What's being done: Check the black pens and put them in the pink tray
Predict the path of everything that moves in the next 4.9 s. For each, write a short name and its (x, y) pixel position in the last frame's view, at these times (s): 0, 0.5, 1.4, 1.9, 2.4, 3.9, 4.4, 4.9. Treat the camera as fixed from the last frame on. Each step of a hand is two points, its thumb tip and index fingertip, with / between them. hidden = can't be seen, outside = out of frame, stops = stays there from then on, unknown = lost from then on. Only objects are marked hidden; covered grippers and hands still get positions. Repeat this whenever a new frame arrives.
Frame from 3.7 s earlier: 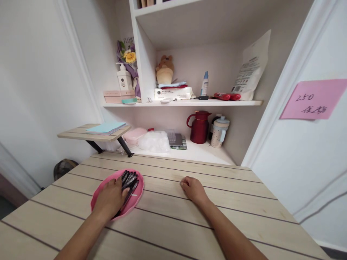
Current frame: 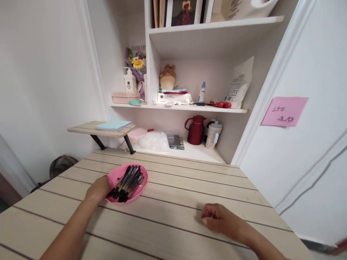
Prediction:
pink tray: (126, 183) (132, 183) (133, 178) stops
bunch of black pens: (127, 183) (133, 184) (133, 180) (133, 180) (133, 179) (147, 170) stops
left hand: (108, 182)/(110, 183) (122, 170)/(129, 167) (156, 192)/(157, 198) (146, 204)/(148, 197) (140, 199)/(142, 195) (167, 150)/(166, 165) (167, 151)/(164, 164) (133, 163)/(135, 162)
right hand: (207, 222)/(207, 226) (207, 228)/(207, 231) (207, 232)/(206, 234) (201, 258)/outside (195, 230)/(199, 236) unknown

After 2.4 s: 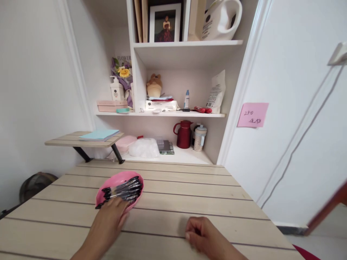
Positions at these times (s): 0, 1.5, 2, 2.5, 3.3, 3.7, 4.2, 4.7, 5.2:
bunch of black pens: (123, 191) (135, 181) stops
black pen: hidden hidden hidden hidden (149, 164) (188, 186) (190, 187) (188, 189) (186, 187)
black pen cap: hidden hidden hidden hidden (156, 155) (192, 174) (194, 176) (198, 176) (195, 180)
left hand: (131, 213)/(133, 207) (157, 157)/(156, 172) (156, 158)/(154, 172) (122, 174)/(124, 173) (149, 171)/(150, 169) (193, 187)/(192, 181) (195, 190)/(194, 181) (191, 184)/(194, 183) (188, 182)/(189, 186)

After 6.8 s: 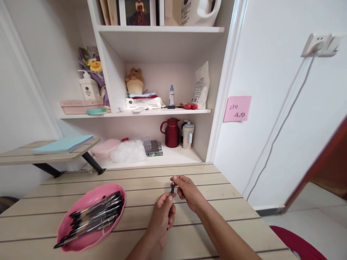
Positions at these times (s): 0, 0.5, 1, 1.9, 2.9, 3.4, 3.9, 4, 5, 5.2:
black pen: (171, 201) (171, 202) (170, 202) (171, 203) (216, 183) stops
black pen cap: hidden hidden hidden (184, 192) hidden hidden hidden hidden hidden (198, 194)
left hand: (173, 197)/(176, 197) (173, 197)/(175, 196) (174, 197)/(175, 197) (175, 197)/(176, 198) (174, 199)/(174, 197) (176, 202)/(176, 200) stops
right hand: (173, 178)/(174, 184) (172, 180)/(174, 186) (172, 179)/(173, 185) (177, 177)/(173, 179) (207, 172)/(209, 175) (213, 180)/(215, 179) (212, 178)/(215, 179) (212, 177)/(216, 178) (189, 181)/(188, 185) (197, 177)/(198, 180)

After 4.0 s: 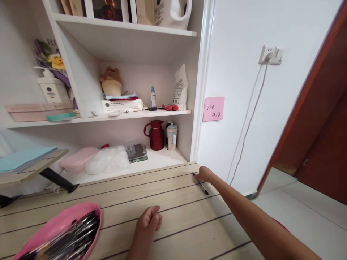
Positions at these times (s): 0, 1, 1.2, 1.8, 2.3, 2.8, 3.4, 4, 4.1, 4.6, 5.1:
black pen cap: hidden hidden (183, 198) (184, 194) (201, 177) stops
right hand: (196, 177)/(200, 178) (174, 186)/(173, 190) (181, 181)/(183, 183) (189, 195)/(189, 196) (204, 177)/(204, 178) (204, 178)/(204, 178) (210, 182)/(211, 184) (212, 189)/(212, 189) (212, 190)/(212, 188) (214, 191)/(215, 192) (210, 187)/(210, 187)

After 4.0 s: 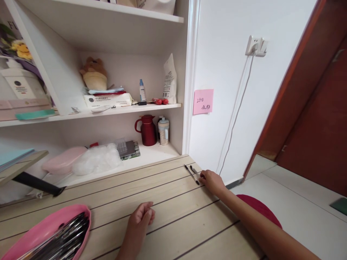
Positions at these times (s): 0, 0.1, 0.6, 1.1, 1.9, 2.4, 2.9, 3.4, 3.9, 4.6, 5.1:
black pen: hidden hidden hidden hidden hidden hidden hidden (108, 233) (167, 235) (165, 251) (166, 250)
black pen cap: hidden hidden hidden hidden hidden hidden hidden (113, 212) (168, 215) (206, 185) (208, 190)
left hand: (153, 210)/(154, 206) (153, 210)/(154, 205) (153, 210)/(154, 206) (153, 210)/(154, 206) (154, 209)/(154, 206) (141, 205)/(143, 197) unknown
right hand: (202, 180)/(202, 180) (203, 181)/(202, 179) (204, 181)/(205, 182) (201, 177)/(201, 178) (200, 177)/(200, 177) (199, 190)/(198, 193) (171, 244)/(172, 248) (160, 232)/(159, 235) (165, 212)/(169, 222) (205, 188)/(208, 188) (209, 193)/(212, 192)

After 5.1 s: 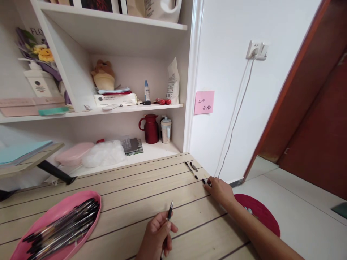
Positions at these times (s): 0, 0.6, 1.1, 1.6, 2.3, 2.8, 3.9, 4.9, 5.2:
black pen: (166, 228) (167, 231) (173, 239) (172, 237) (173, 238) (172, 238) (179, 235) (212, 196) (212, 196)
left hand: (173, 221)/(173, 215) (175, 220)/(175, 218) (178, 222)/(179, 226) (175, 217)/(178, 224) (175, 219)/(178, 226) (174, 220)/(180, 224) (177, 223)/(177, 219) (179, 218)/(182, 214) (180, 219)/(182, 215)
right hand: (207, 186)/(209, 186) (207, 186)/(211, 190) (175, 204)/(177, 212) (177, 201)/(175, 210) (178, 203)/(174, 208) (213, 194)/(212, 193) (200, 233)/(205, 239) (220, 205)/(222, 208) (219, 197)/(221, 202)

